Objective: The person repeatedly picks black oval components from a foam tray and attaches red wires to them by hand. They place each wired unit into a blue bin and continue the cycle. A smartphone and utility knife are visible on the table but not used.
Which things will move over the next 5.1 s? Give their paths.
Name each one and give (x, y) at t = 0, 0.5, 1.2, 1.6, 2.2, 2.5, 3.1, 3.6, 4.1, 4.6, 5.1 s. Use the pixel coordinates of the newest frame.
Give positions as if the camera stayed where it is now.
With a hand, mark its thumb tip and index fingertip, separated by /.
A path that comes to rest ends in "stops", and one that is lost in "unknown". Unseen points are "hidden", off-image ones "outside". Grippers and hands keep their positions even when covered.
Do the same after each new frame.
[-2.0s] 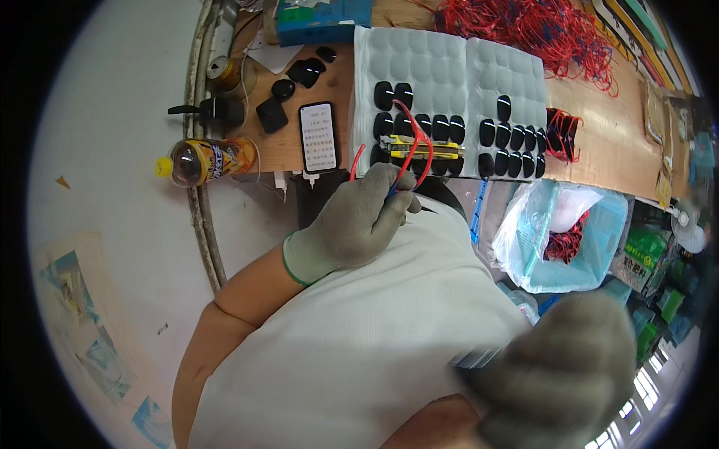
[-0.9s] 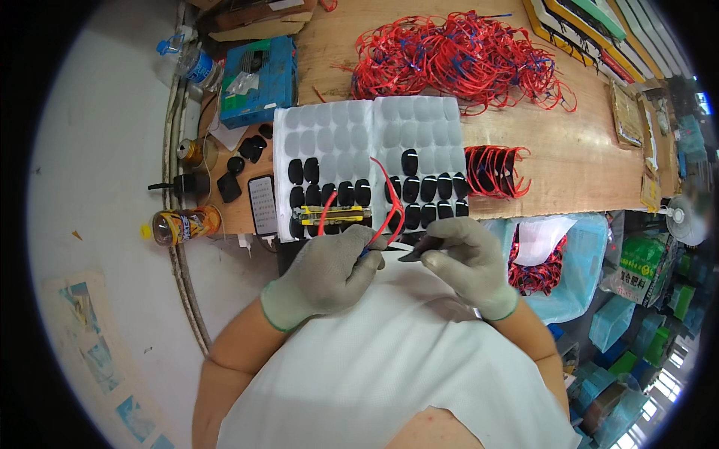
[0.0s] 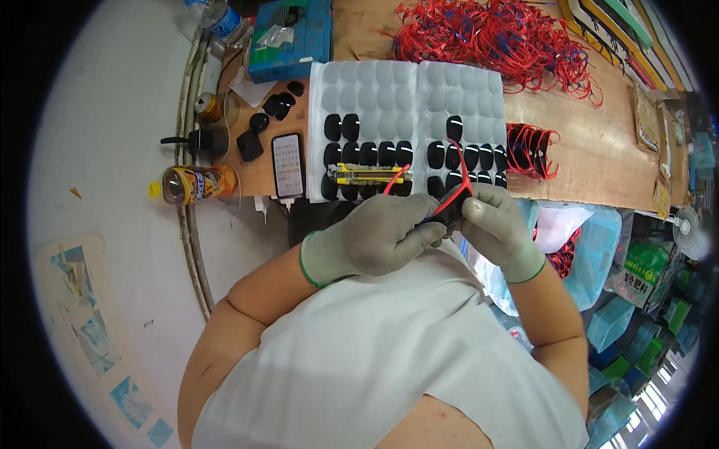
red and blue glasses frame: (443, 205) (440, 208) (425, 205) (419, 215) (420, 192) (451, 196) (433, 198) (434, 200) (440, 197) (448, 203) (428, 177)
black oval lens: (452, 210) (447, 214) (434, 205) (433, 215) (428, 217) (444, 228) hidden hidden hidden hidden hidden
black oval lens: (351, 127) (351, 127) (351, 127) (351, 127) (349, 119) (354, 117) (424, 197) (429, 205) (430, 197) (436, 198) (420, 178)
left hand: (434, 232)/(437, 225) (427, 229)/(434, 231) (420, 224)/(428, 203) (412, 244)/(415, 210) (351, 121)/(341, 113) (364, 122)/(357, 116) (405, 177)/(420, 180) (419, 184)/(423, 195) (417, 193)/(425, 196) (425, 216)/(427, 213) (407, 187)/(412, 185)
right hand: (469, 203)/(445, 203) (470, 208)/(444, 209) (439, 214)/(431, 210) (429, 229)/(412, 224) (436, 237)/(428, 206) (449, 241)/(445, 191) (434, 227)/(426, 218) (441, 224)/(434, 215) (438, 218)/(439, 215) (438, 227)/(439, 215) (422, 213)/(417, 205)

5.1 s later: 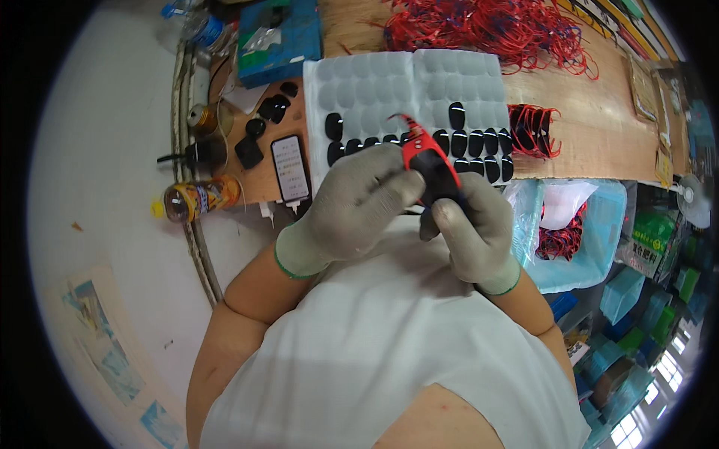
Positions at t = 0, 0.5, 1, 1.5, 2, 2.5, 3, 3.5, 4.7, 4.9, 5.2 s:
red and blue glasses frame: (440, 174) (543, 129) (552, 129) stops
red and blue glasses frame: hidden hidden (353, 19) (380, 125) (397, 154) (417, 182) (423, 168) (406, 160) (446, 163) (443, 167) (433, 174)
black oval lens: (431, 174) (556, 118) hidden hidden hidden hidden hidden hidden hidden hidden hidden
black oval lens: (457, 116) (457, 116) (457, 116) (452, 112) (413, 161) (429, 193) (434, 174) (416, 161) (458, 182) hidden hidden
black oval lens: (334, 126) (334, 126) (334, 126) (334, 126) (334, 126) (334, 126) (334, 126) (334, 126) (410, 162) (427, 173) (424, 180)
left hand: (419, 186)/(425, 183) (393, 38)/(385, 33) (349, 20)/(339, 23) (388, 156)/(388, 133) (398, 181)/(401, 168) (409, 218)/(421, 208) (410, 190)/(419, 193) (415, 182)/(419, 160) (413, 160)/(413, 148) (411, 158)/(424, 155) (403, 166)/(419, 163)
right hand: (436, 209)/(430, 201) (541, 145)/(541, 146) (551, 135)/(560, 126) (451, 121)/(456, 112) (428, 161)/(422, 140) (447, 178)/(427, 187) (454, 163)/(437, 177) (426, 169)/(418, 178) (445, 192)/(440, 161) (444, 199)/(435, 191) (444, 199)/(432, 197)

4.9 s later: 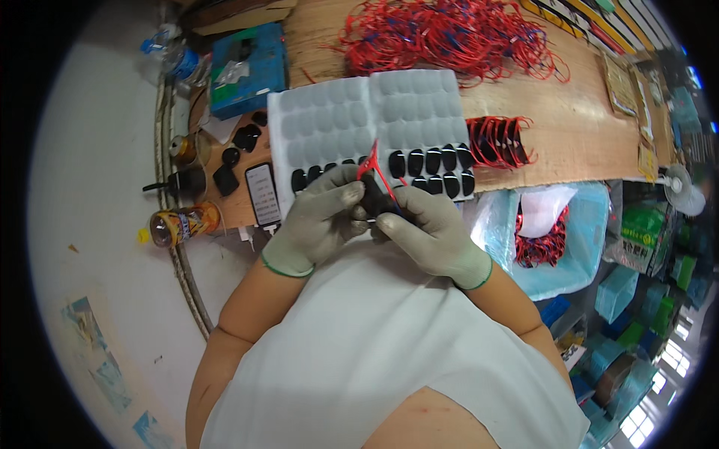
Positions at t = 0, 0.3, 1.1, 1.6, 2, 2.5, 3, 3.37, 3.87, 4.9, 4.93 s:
red and blue glasses frame: (383, 191) (377, 197) (378, 190) (423, 178) (498, 132) (516, 146) (522, 141) stops
red and blue glasses frame: hidden hidden hidden hidden hidden hidden (292, 33) (292, 101) (313, 183) (365, 214) (366, 214)
black oval lens: (374, 196) (371, 203) (367, 189) (417, 188) hidden hidden hidden hidden hidden hidden hidden
black oval lens: (464, 155) (464, 155) (464, 155) (464, 155) (464, 155) (464, 155) (464, 155) (464, 155) (492, 152) (378, 217) (379, 217)
left hand: (354, 184)/(367, 180) (347, 192)/(363, 188) (357, 207)/(369, 202) (405, 178)/(423, 164) (406, 88)/(400, 84) (328, 29)/(327, 40) (278, 16)/(281, 17) (299, 113)/(297, 99) (309, 204)/(316, 193) (358, 236)/(371, 227) (358, 234)/(370, 225)
right hand: (387, 220)/(380, 213) (388, 221)/(378, 219) (374, 218)/(374, 213) (426, 205)/(434, 212) (501, 150)/(507, 145) (516, 142)/(513, 147) (522, 134)/(523, 134) (473, 157)/(482, 150) (487, 157)/(487, 149) (400, 201)/(377, 206) (401, 202)/(378, 207)

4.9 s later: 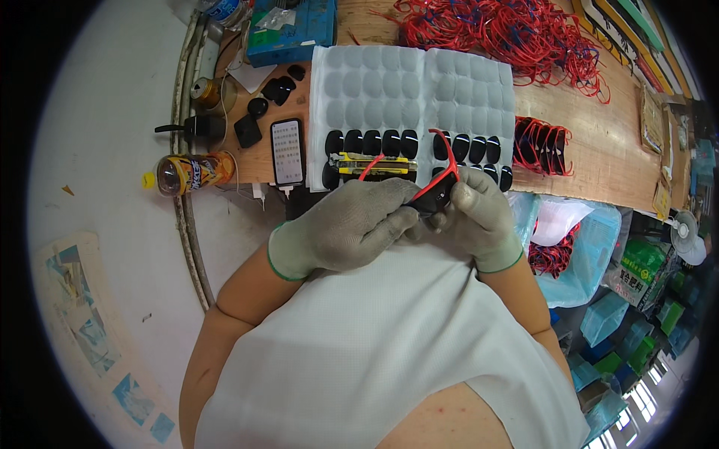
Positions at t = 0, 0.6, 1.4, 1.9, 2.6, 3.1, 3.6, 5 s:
red and blue glasses frame: (421, 191) (442, 195) (437, 182) (395, 196) (437, 203) (446, 187) (504, 163) (436, 188)
black oval lens: (434, 198) (453, 202) (450, 186) (405, 202) (446, 207) (459, 204) (497, 182) hidden
black oval lens: (409, 143) (409, 143) (409, 143) (409, 143) (409, 143) (409, 143) (407, 130) (425, 194)
left hand: (411, 212)/(422, 204) (426, 214)/(418, 216) (433, 202)/(412, 205) (386, 222)/(388, 218) (425, 228)/(439, 188) (416, 143)/(408, 129) (414, 138)/(397, 132) (404, 172)/(419, 174)
right hand: (462, 186)/(433, 186) (471, 196)/(447, 198) (466, 177)/(443, 188) (427, 189)/(404, 189) (443, 215)/(427, 217) (477, 224)/(466, 211) (510, 208)/(490, 160) (435, 227)/(422, 214)

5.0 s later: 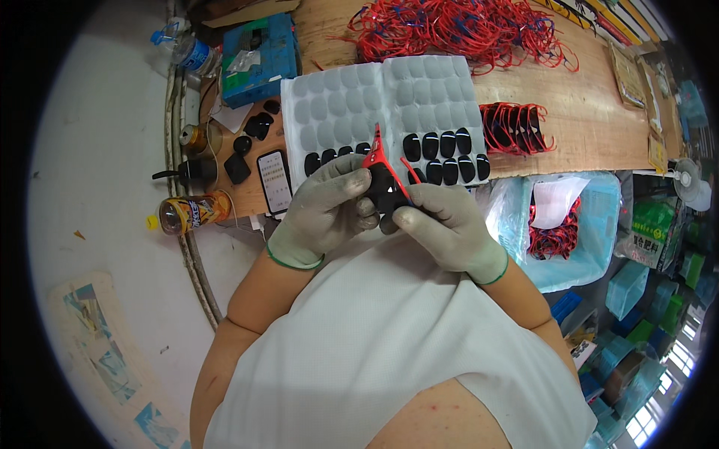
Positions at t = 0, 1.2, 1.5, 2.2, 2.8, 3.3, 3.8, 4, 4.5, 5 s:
red and blue glasses frame: (394, 183) (428, 172) (443, 175) (447, 170) (554, 122) (535, 138) (540, 128) stops
red and blue glasses frame: hidden hidden hidden hidden (335, 58) (323, 31) (320, 85) (321, 109) (283, 148) (282, 150)
black oval lens: (384, 190) (414, 176) (428, 178) (447, 173) (555, 116) hidden hidden hidden hidden hidden
left hand: (359, 174)/(375, 173) (402, 194)/(405, 190) (410, 196)/(419, 188) (397, 126)/(398, 122) (325, 63)/(320, 63) (308, 27)/(314, 23) (301, 57)/(294, 43) (298, 90)/(304, 74) (275, 139)/(274, 109) (292, 155)/(288, 119)
right hand: (402, 220)/(389, 210) (415, 199)/(414, 195) (425, 205)/(426, 197) (446, 191)/(447, 180) (549, 125)/(547, 128) (536, 124)/(534, 127) (531, 133)/(538, 126) (452, 167)/(456, 154) (410, 179)/(423, 171) (487, 142)/(494, 142)

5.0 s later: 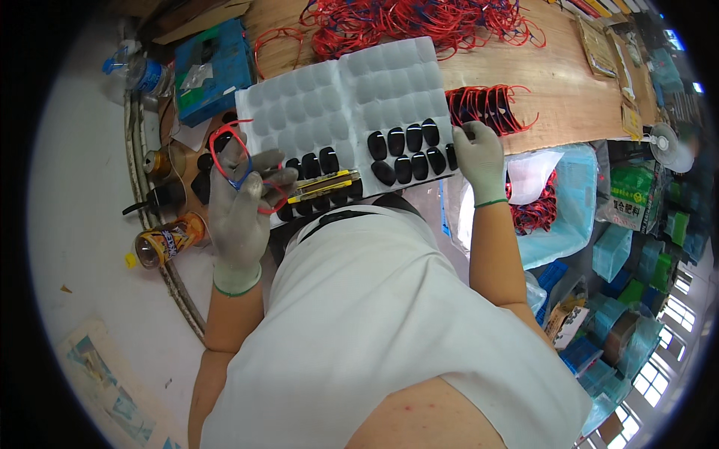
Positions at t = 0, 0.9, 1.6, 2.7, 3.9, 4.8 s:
red and blue glasses frame: (242, 174) (321, 186) (324, 203) (331, 200) (355, 206) (345, 186)
black oval lens: (430, 132) (428, 130) (352, 200) (340, 206) (357, 208) (351, 191)
left hand: (252, 179)/(243, 139) (320, 214)/(328, 190) (327, 224)/(331, 200) (329, 230)/(345, 220) (350, 226)/(345, 225) (336, 207)/(342, 211)
right hand: (455, 130)/(462, 129) (432, 134)/(436, 125) (368, 203)/(363, 162) (363, 191)/(347, 206) (376, 187)/(357, 199) (367, 183)/(356, 184)

